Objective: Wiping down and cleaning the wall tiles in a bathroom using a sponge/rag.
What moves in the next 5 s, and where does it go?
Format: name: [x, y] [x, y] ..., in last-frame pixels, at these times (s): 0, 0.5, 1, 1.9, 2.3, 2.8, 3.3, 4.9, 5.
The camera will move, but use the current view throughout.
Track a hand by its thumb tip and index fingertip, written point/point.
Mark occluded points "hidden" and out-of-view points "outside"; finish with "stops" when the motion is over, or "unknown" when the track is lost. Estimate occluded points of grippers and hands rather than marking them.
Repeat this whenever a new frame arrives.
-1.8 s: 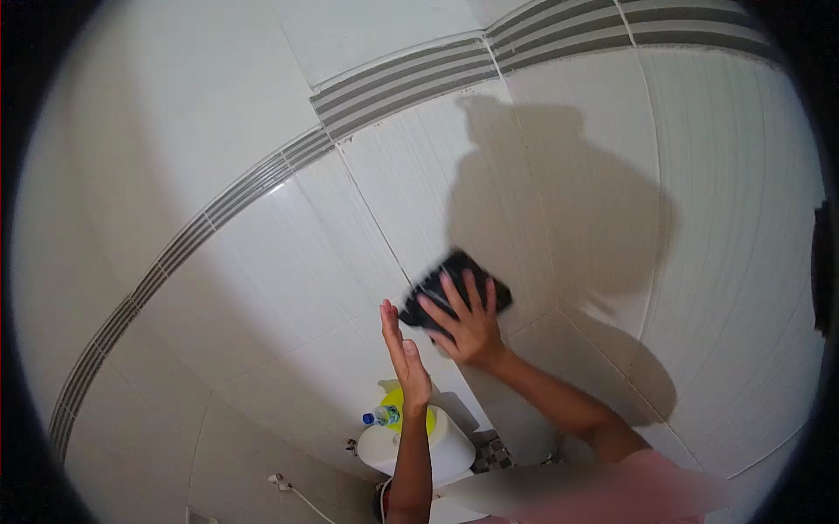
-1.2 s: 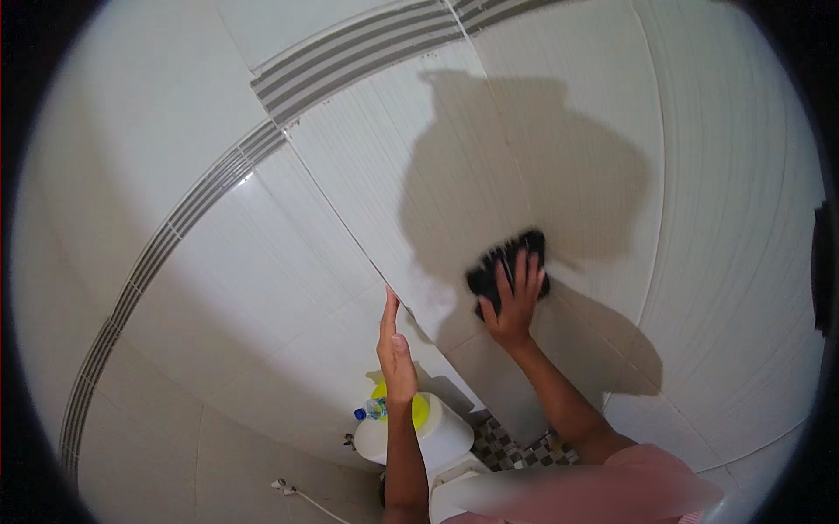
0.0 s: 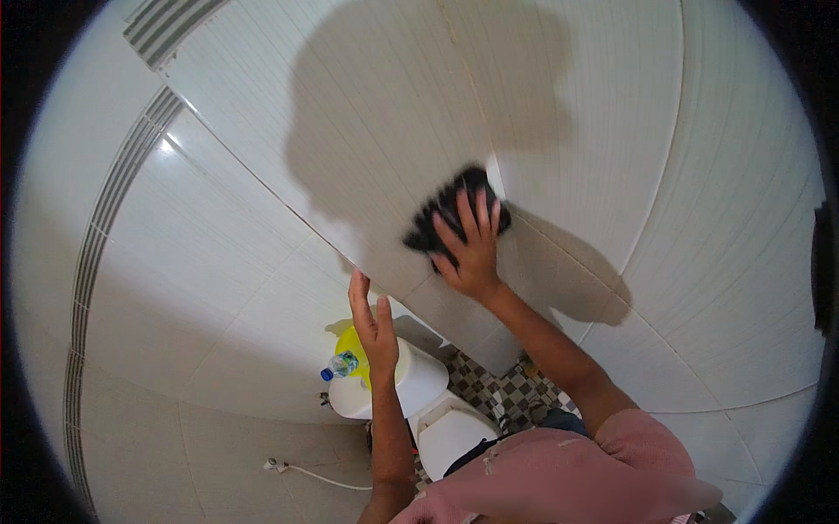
black plaid cloth: [458, 217] [507, 305] [459, 280] [436, 152] [445, 264] outside [416, 141] [407, 242] [395, 238]
left hand: [380, 298]/[355, 272] [390, 296]/[364, 277] [387, 296]/[364, 273] [372, 316]/[357, 270] [377, 314]/[361, 269] [385, 319]/[366, 273] [394, 319]/[370, 272] [409, 337]/[358, 282] [418, 340]/[358, 284]
right hand: [435, 256]/[432, 221] [499, 304]/[518, 296] [434, 285]/[474, 264] [401, 187]/[413, 137] [420, 298]/[412, 269] [318, 49]/outside [383, 171]/[393, 112] [402, 281]/[408, 232] [390, 280]/[390, 231]

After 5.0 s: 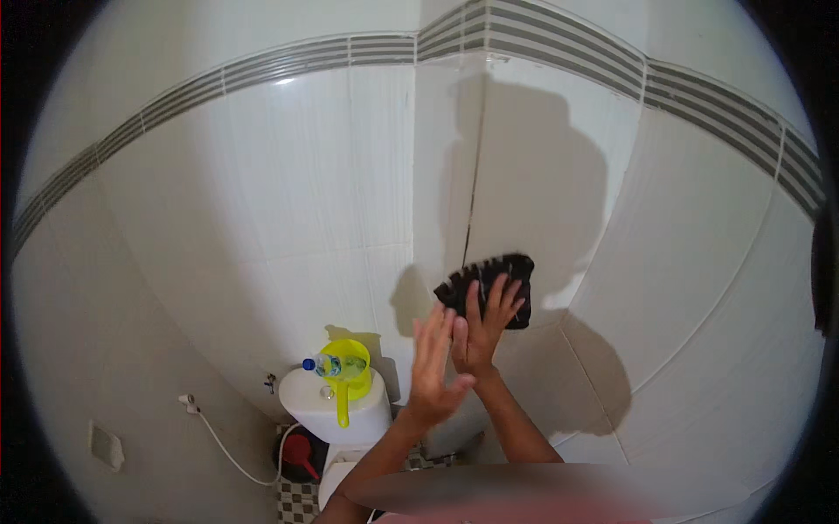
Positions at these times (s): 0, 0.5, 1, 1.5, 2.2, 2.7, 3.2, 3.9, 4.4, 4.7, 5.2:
black plaid cloth: [488, 292] [468, 272] [448, 217] [427, 365] [448, 304] [452, 383] [325, 465] outside [236, 504] [214, 467] [231, 425]
left hand: [479, 374]/[447, 308] [520, 325]/[468, 265] [461, 234]/[439, 198] [428, 357]/[422, 352] [470, 321]/[442, 292] [450, 388]/[448, 380] [295, 469]/[314, 449] outside [213, 506]/[223, 495] [205, 473]/[213, 463] [218, 427]/[228, 418]
right hand: [461, 320]/[488, 285] [485, 313]/[499, 266] [504, 313]/[519, 281] unknown

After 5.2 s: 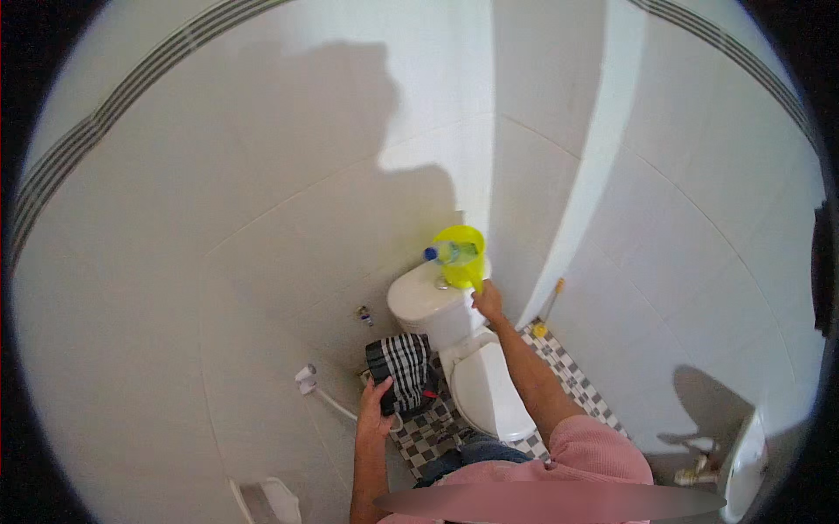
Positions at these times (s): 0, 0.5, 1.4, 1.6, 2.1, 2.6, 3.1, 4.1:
black plaid cloth: [399, 369] [436, 373] [405, 399] [406, 400] [388, 397] [392, 374] [427, 265] [349, 145]
yellow-green water dipper: [460, 255] [575, 357] [722, 513] [724, 496] [719, 511] [719, 511] hidden hidden
clear plastic bottle with blue cap: [450, 253] [561, 354] [739, 502] [741, 482] [740, 502] [740, 502] hidden hidden
left hand: [390, 380]/[385, 369] [417, 379]/[431, 361] [385, 399]/[402, 386] [387, 398]/[404, 387] [367, 400]/[381, 384] [368, 379]/[374, 361] [291, 317]/[259, 294] [247, 273]/[211, 260]
right hand: [474, 294]/[481, 289] [560, 429]/[569, 426] [702, 511]/[695, 520] [702, 497]/[707, 507] [670, 478]/[667, 470] [442, 364]/[403, 354] [486, 263]/[430, 240] [326, 166]/[337, 119]

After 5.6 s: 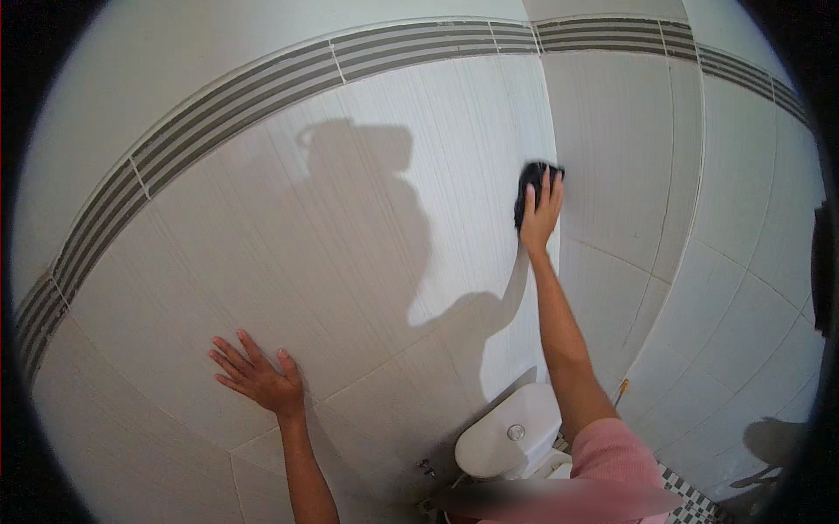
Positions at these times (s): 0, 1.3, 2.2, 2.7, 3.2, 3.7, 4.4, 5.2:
black plaid cloth: [537, 196] [425, 254] [537, 315] [452, 267] [474, 333] [419, 159] [461, 137] [331, 273]
left hand: [277, 348]/[240, 331] [278, 342]/[243, 326] [276, 341]/[242, 323] [277, 338]/[243, 321] [282, 340]/[246, 323] [285, 339]/[250, 322] [296, 335]/[259, 318] [222, 420]/[196, 403]
right hand: [526, 186]/[546, 167] [398, 281]/[406, 237] [537, 308]/[546, 309] [427, 270]/[461, 248] [454, 355]/[460, 328] [388, 171]/[410, 131] [432, 120]/[463, 97] [310, 299]/[310, 259]

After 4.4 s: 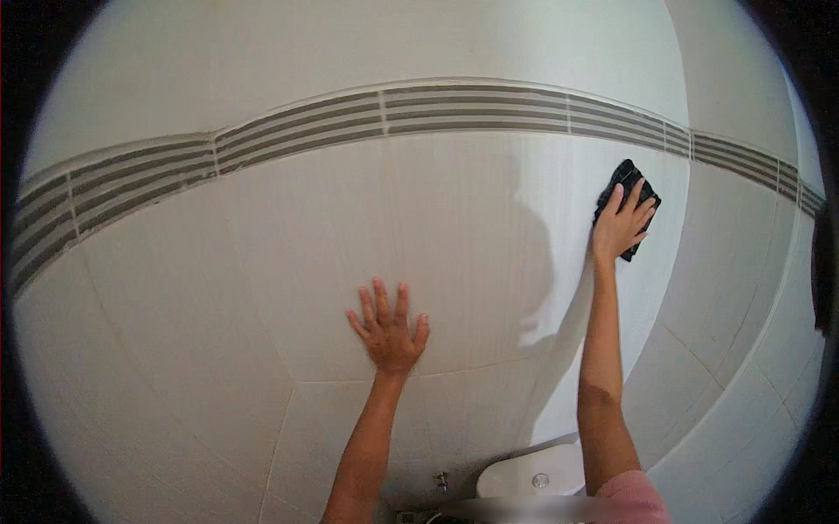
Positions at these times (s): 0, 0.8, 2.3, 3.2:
black plaid cloth: [627, 208] [488, 275] [445, 308] [580, 339]
left hand: [421, 315]/[400, 284] [313, 358]/[289, 330] [275, 397]/[251, 363] [302, 388]/[288, 358]
right hand: [611, 185]/[638, 175] [455, 289]/[477, 255] [409, 309]/[434, 279] [567, 333]/[590, 319]

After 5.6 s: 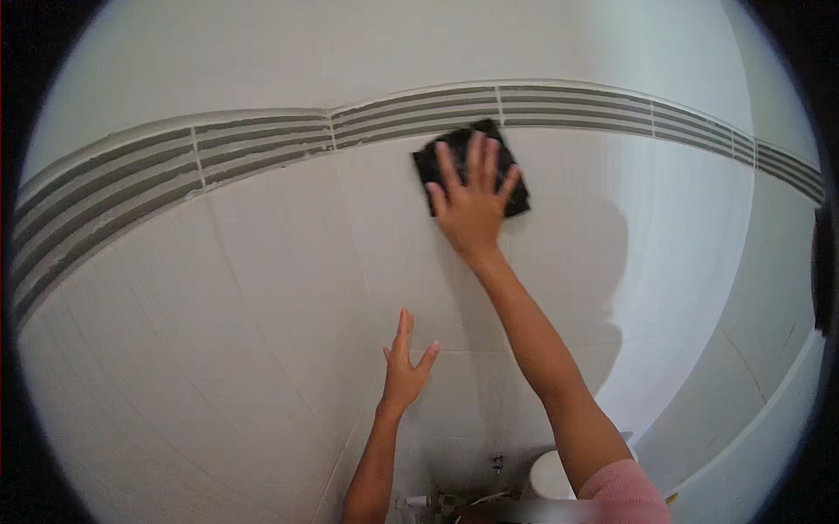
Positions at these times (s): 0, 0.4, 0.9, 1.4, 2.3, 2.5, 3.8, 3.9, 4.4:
black plaid cloth: [471, 172] [393, 222] [485, 320] [700, 259] [701, 241] [690, 320] [669, 362] [647, 357] [688, 323]
left hand: [444, 348]/[408, 311] [403, 343]/[382, 318] [444, 340]/[428, 314] [499, 315]/[472, 275] [503, 303]/[465, 284] [504, 303]/[467, 284] unknown
right hand: [448, 187]/[464, 147] [367, 251]/[356, 218] [481, 346]/[460, 328] [687, 246]/[708, 234] [686, 238]/[704, 218] [689, 304]/[705, 302] [675, 347]/[684, 351] [645, 345]/[662, 347] [673, 322]/[695, 310]

